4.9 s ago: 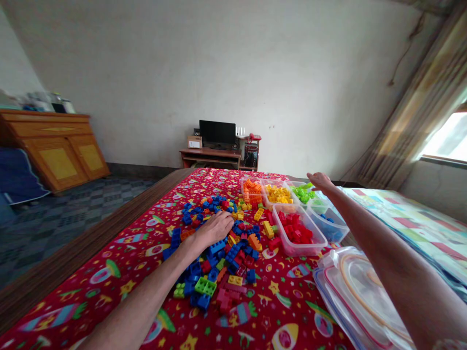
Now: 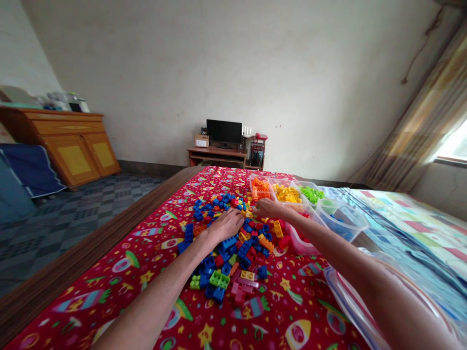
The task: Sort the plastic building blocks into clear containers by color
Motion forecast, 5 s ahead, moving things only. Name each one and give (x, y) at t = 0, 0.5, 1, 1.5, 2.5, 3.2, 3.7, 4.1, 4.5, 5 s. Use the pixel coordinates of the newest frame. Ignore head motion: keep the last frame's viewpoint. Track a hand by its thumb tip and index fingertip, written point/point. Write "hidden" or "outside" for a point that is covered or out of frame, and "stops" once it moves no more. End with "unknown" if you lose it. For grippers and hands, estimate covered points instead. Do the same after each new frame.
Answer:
left hand: (242, 219)/(242, 222) (242, 219)/(241, 223) (243, 221)/(241, 225) (239, 221)/(238, 227) (243, 218)/(242, 223) (241, 220)/(239, 227) (222, 205)/(228, 206) (228, 205)/(233, 206) (229, 207)/(233, 208) (238, 194)/(241, 194)
right hand: (256, 212)/(260, 215) (247, 206)/(247, 207) (248, 208)/(250, 208) (274, 194)/(271, 197) (305, 189)/(303, 191) (248, 197)/(243, 199) (242, 209)/(239, 205) (258, 200)/(253, 201) (260, 204)/(254, 202) (258, 209)/(252, 208)

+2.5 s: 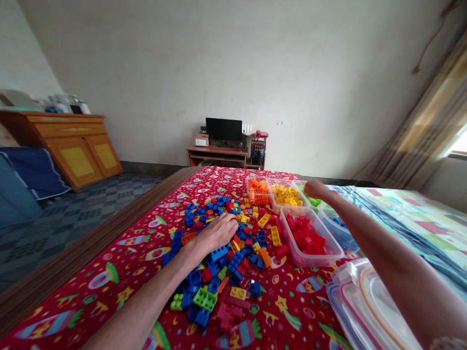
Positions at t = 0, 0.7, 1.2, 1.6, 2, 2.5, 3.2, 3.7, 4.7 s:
left hand: (237, 224)/(236, 230) (234, 227)/(232, 235) (214, 211)/(221, 211) (222, 210)/(228, 210) (223, 211)/(228, 213) (233, 197)/(237, 196) (242, 200)/(244, 198) (222, 208)/(218, 210) (203, 216)/(205, 215)
right hand: (306, 191)/(304, 193) (243, 201)/(237, 203) (238, 213)/(234, 209) (254, 204)/(249, 205) (257, 208)/(251, 205) (254, 214)/(248, 212) (253, 215)/(247, 213) (248, 213)/(238, 210) (246, 214)/(243, 215)

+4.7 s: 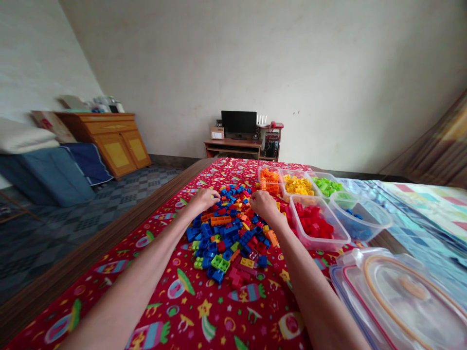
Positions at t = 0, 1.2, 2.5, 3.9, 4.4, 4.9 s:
handful of small green blocks: hidden (215, 196) (238, 207) hidden hidden hidden
left hand: (218, 200)/(220, 200) (222, 198)/(222, 201) (237, 187)/(245, 188) (227, 183)/(230, 184) (234, 185)/(236, 188) (345, 314)/(337, 284)
right hand: (255, 199)/(253, 200) (243, 204)/(240, 202) (244, 192)/(237, 198) (325, 172)/(329, 171) (342, 172)/(341, 177) outside/(463, 291)

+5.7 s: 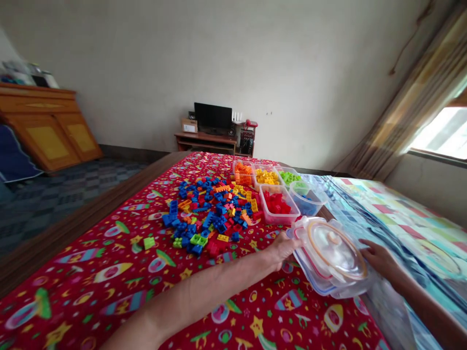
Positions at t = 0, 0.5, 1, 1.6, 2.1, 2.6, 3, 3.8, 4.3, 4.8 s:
stack of clear plastic lids: (331, 255) (323, 251) (169, 184) (130, 196) (138, 192) (146, 188) stops
wide green building block: (198, 240) (198, 240) (198, 240) (198, 240) (198, 240) (198, 240) (198, 240) (214, 208) (212, 211) (219, 202)
left hand: (309, 244)/(306, 244) (285, 242)/(283, 230) (131, 197)/(139, 189) (110, 208)/(106, 202) unknown

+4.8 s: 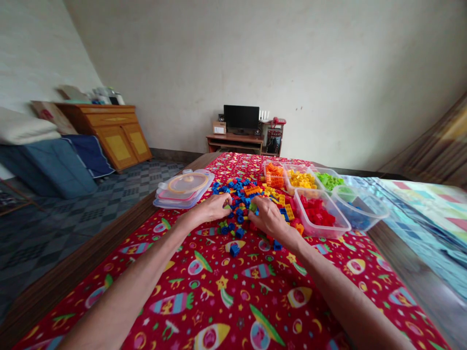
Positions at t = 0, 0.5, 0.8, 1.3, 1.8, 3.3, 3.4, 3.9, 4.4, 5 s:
wide green building block: (253, 206) (266, 201) (270, 200) hidden hidden hidden hidden hidden (276, 201) (268, 205)
left hand: (228, 209)/(230, 207) (240, 207)/(245, 208) (241, 210)/(244, 207) (235, 198)/(230, 205) (238, 202)/(241, 203) (227, 229)/(224, 230) (232, 222)/(226, 223) (239, 196)/(230, 204) (254, 210)/(251, 213) (247, 212)/(245, 213)
right hand: (252, 211)/(251, 210) (266, 192)/(265, 202) (270, 203)/(265, 202) (265, 213)/(264, 213) (265, 210)/(265, 213) (260, 218)/(259, 218) (259, 218)/(259, 218) (257, 218)/(258, 218) (274, 182)/(270, 191) (262, 189)/(264, 200)

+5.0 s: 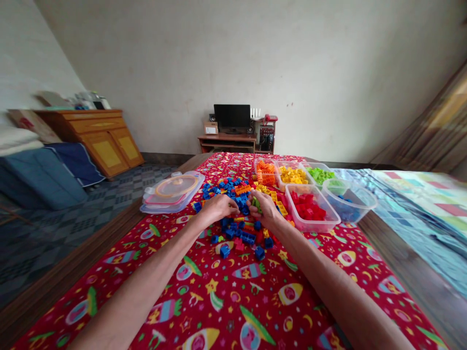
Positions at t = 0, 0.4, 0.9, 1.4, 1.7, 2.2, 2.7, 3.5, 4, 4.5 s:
wide green building block: (256, 203) (258, 203) (261, 203) (263, 203) (261, 204) (253, 209) (254, 215) (252, 209) (328, 156) hidden
left hand: (237, 212)/(236, 213) (240, 196)/(231, 206) (235, 189)/(230, 197) (241, 223)/(244, 220) (240, 223)/(240, 225) (248, 194)/(242, 199) (253, 203)/(256, 187) (248, 198)/(249, 182) (243, 198)/(245, 186) (240, 197)/(243, 191)
right hand: (249, 188)/(252, 199) (247, 223)/(250, 221) (247, 206)/(248, 212) (254, 187)/(259, 194) (253, 187)/(254, 194) (251, 188)/(244, 199) (247, 192)/(242, 199) (244, 192)/(248, 198) (320, 147)/(325, 151) unknown

